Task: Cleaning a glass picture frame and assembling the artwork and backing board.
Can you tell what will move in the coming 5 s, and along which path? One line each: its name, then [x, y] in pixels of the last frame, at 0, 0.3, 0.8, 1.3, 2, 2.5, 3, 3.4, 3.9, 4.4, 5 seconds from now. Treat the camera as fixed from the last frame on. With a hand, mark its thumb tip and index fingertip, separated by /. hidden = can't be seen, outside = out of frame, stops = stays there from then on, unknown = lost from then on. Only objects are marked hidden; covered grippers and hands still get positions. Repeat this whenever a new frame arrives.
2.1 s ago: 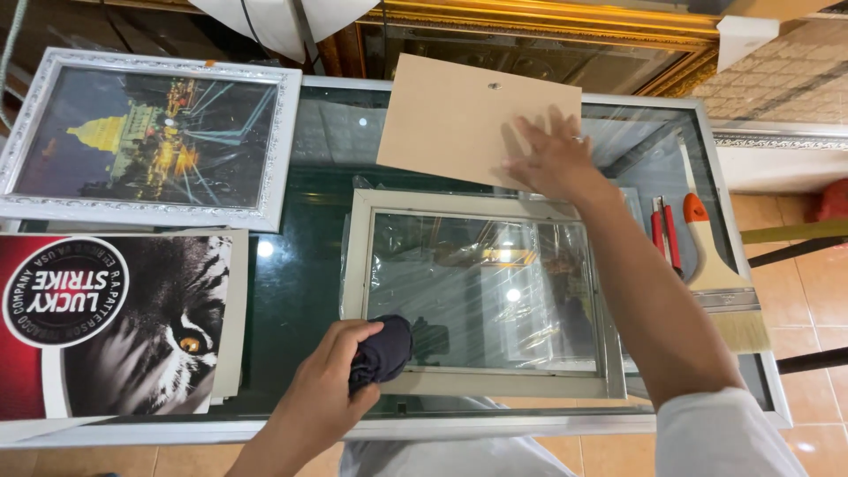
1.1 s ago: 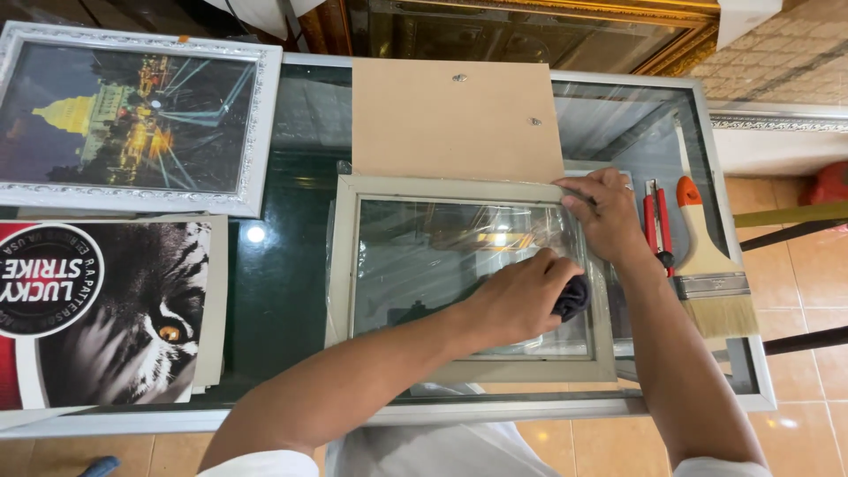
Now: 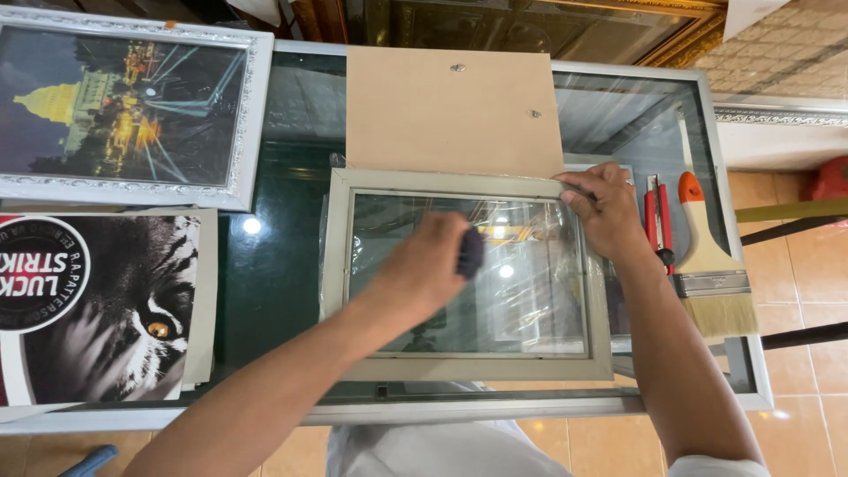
dark navy cloth: [468, 253] [428, 232] [544, 205] [570, 202] [435, 218] [375, 311] [567, 316] [398, 312] [392, 266] [511, 242] [390, 340]
left hand: [460, 275]/[456, 233] [426, 256]/[415, 207] [540, 233]/[535, 183] [523, 288]/[547, 243] [339, 182]/[334, 168] [341, 185]/[333, 160] [349, 186]/[343, 168] stops
right hand: [564, 198]/[560, 179] [565, 199]/[560, 182] [585, 200]/[594, 163] [586, 207]/[584, 177] [426, 228]/[457, 201] [390, 348]/[383, 304] [558, 327]/[580, 285] [398, 327]/[407, 281] [392, 286]/[407, 250] [501, 256]/[522, 220] [398, 368]/[385, 333]

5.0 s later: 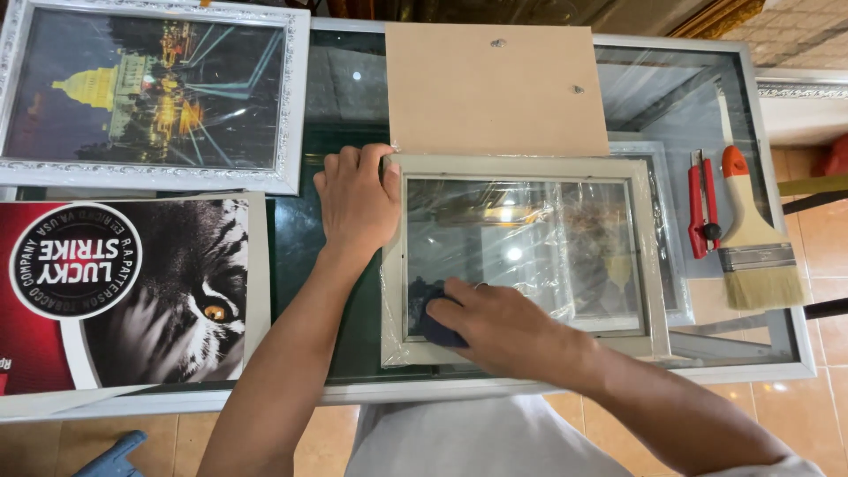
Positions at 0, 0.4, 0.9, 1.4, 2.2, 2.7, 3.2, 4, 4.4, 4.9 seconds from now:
dark navy cloth: [444, 321] [452, 210] [609, 239] [553, 295] [552, 258] [585, 242] [413, 210] [627, 310] [434, 276] [525, 253]
right hand: [453, 349]/[440, 314] [457, 222]/[461, 182] [612, 249]/[617, 215] [554, 317]/[546, 282] [549, 274]/[551, 229] [583, 259]/[584, 221] [417, 234]/[422, 192] [622, 332]/[612, 293] [443, 302]/[427, 268] [528, 271]/[521, 234]

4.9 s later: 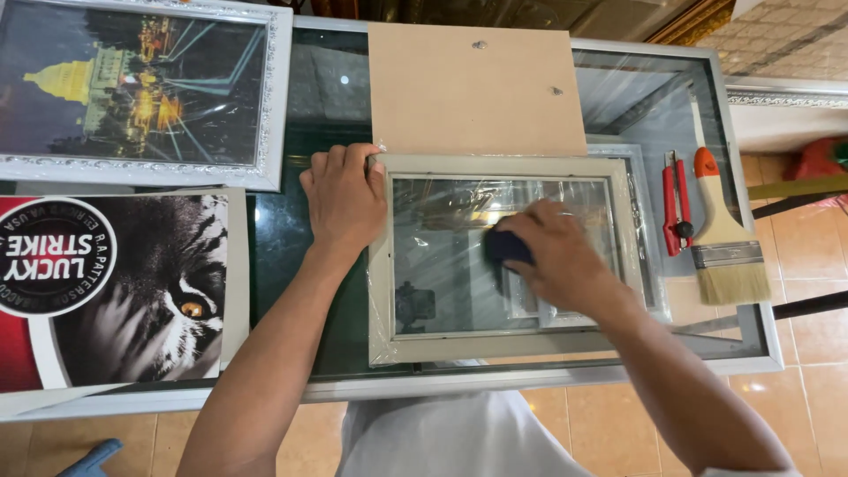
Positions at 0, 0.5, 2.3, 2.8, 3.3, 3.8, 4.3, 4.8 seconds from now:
dark navy cloth: [507, 248] [414, 291] [657, 108] stops
cream picture frame with glass: [506, 256] [506, 251] [498, 252] [492, 250] [489, 248] [492, 249] [493, 254] [497, 255]
left hand: [380, 166]/[374, 150] [382, 166]/[375, 153] [468, 226]/[458, 210] unknown
right hand: [510, 265]/[504, 229] [426, 318]/[411, 289] [579, 182]/[585, 170] [571, 179]/[579, 172] [421, 179]/[424, 165] [569, 226]/[577, 208] [613, 245]/[623, 233] [573, 337]/[581, 332]

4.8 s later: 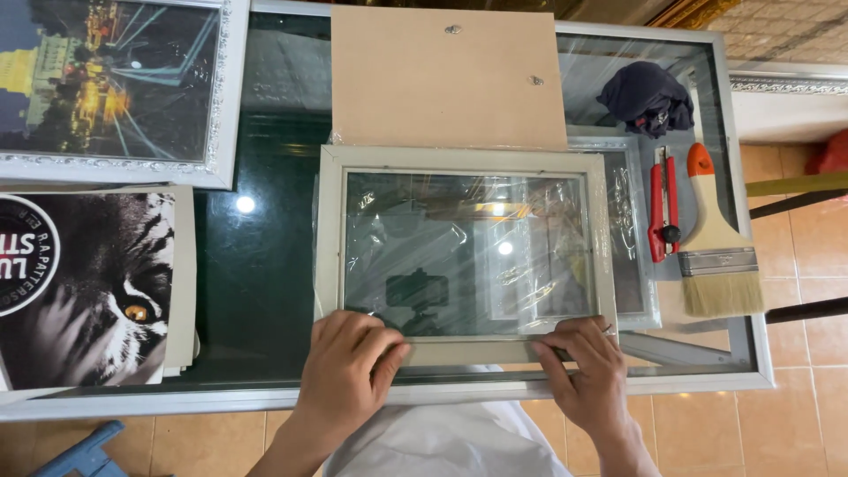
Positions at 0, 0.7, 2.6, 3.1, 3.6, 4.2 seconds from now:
Lucky Strike poster: [29, 289] [29, 289] [29, 289] [97, 256] [212, 201] [464, 138]
left hand: [408, 348]/[396, 343] [353, 273]/[336, 265] unknown
right hand: [539, 342]/[547, 338] [585, 265]/[601, 255] [575, 252]/[598, 216] [574, 251]/[598, 216] [568, 247]/[591, 199] [593, 208]/[596, 179]

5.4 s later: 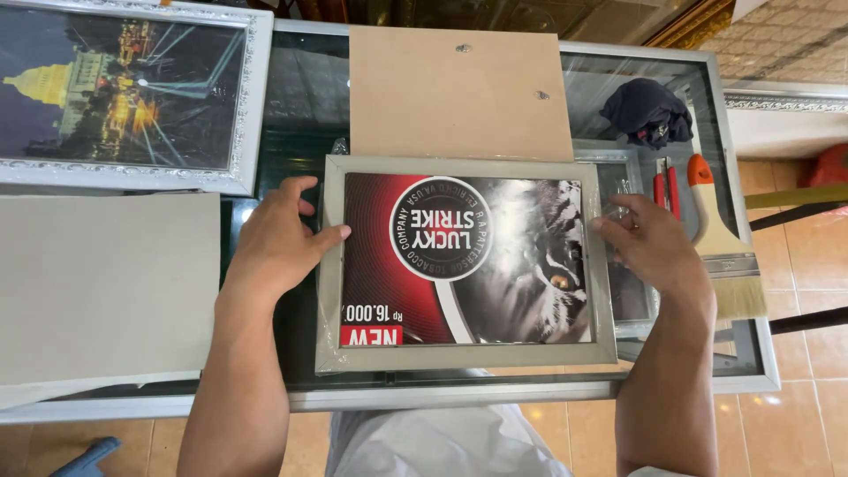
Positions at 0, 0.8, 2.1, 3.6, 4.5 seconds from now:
tan backing board: [458, 94] [458, 94] [458, 94] [470, 112] [473, 269]
left hand: [346, 235]/[310, 185] [350, 235]/[313, 191] [350, 146]/[321, 118] [324, 134]/[318, 125] [329, 256]/[311, 282]
right hand: [593, 224]/[604, 208] [577, 210]/[596, 168] [574, 165]/[598, 136] [616, 154]/[613, 113] [617, 242]/[586, 224]

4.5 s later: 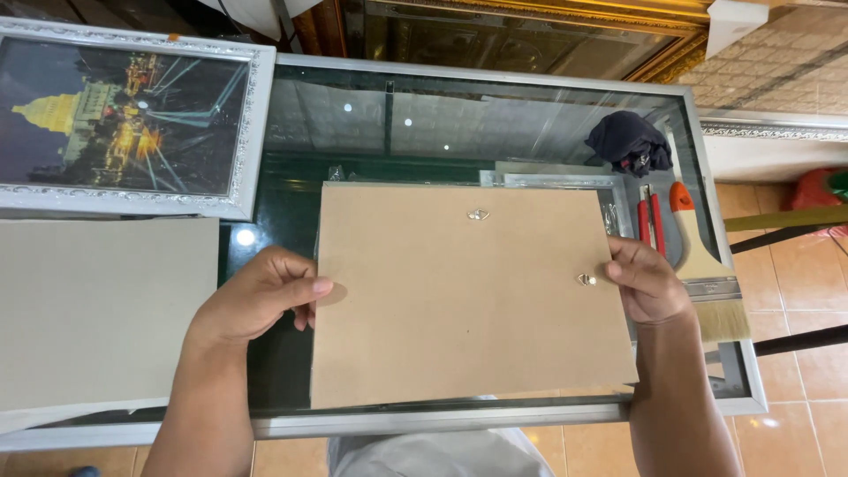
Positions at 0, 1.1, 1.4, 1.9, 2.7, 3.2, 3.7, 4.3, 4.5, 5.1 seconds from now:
left hand: [328, 280]/[310, 306] [343, 267]/[339, 258] [338, 260]/[331, 260] [336, 267]/[328, 238] [334, 269]/[331, 231] [333, 270]/[327, 231] [334, 273]/[327, 231] [341, 266]/[327, 229] [344, 258]/[330, 233] [355, 267]/[337, 233]
right hand: [609, 264]/[578, 246] [606, 279]/[578, 267] [597, 282]/[571, 247] [601, 288]/[582, 220] [599, 286]/[586, 217] [597, 284]/[582, 214] [598, 284]/[584, 213] [580, 275]/[571, 215] [570, 272]/[567, 219] [563, 271]/[568, 218]

